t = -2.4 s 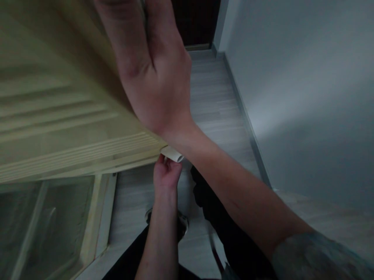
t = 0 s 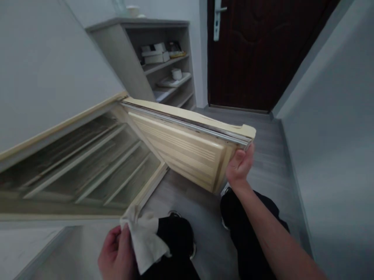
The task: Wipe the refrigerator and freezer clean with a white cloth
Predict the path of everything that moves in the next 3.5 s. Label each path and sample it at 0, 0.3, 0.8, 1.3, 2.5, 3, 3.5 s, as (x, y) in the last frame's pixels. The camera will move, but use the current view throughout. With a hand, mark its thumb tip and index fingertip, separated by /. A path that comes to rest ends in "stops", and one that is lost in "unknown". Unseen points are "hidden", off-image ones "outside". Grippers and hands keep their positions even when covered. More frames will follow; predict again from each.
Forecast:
white cloth: hidden (142, 265) outside outside outside outside outside
white freezer door with cream lining: (184, 146) (179, 158) (157, 182) (99, 212) (58, 213) stops
right hand: (240, 151)/(237, 140) (225, 171)/(232, 156) (174, 222)/(192, 197) outside/(57, 272) unknown

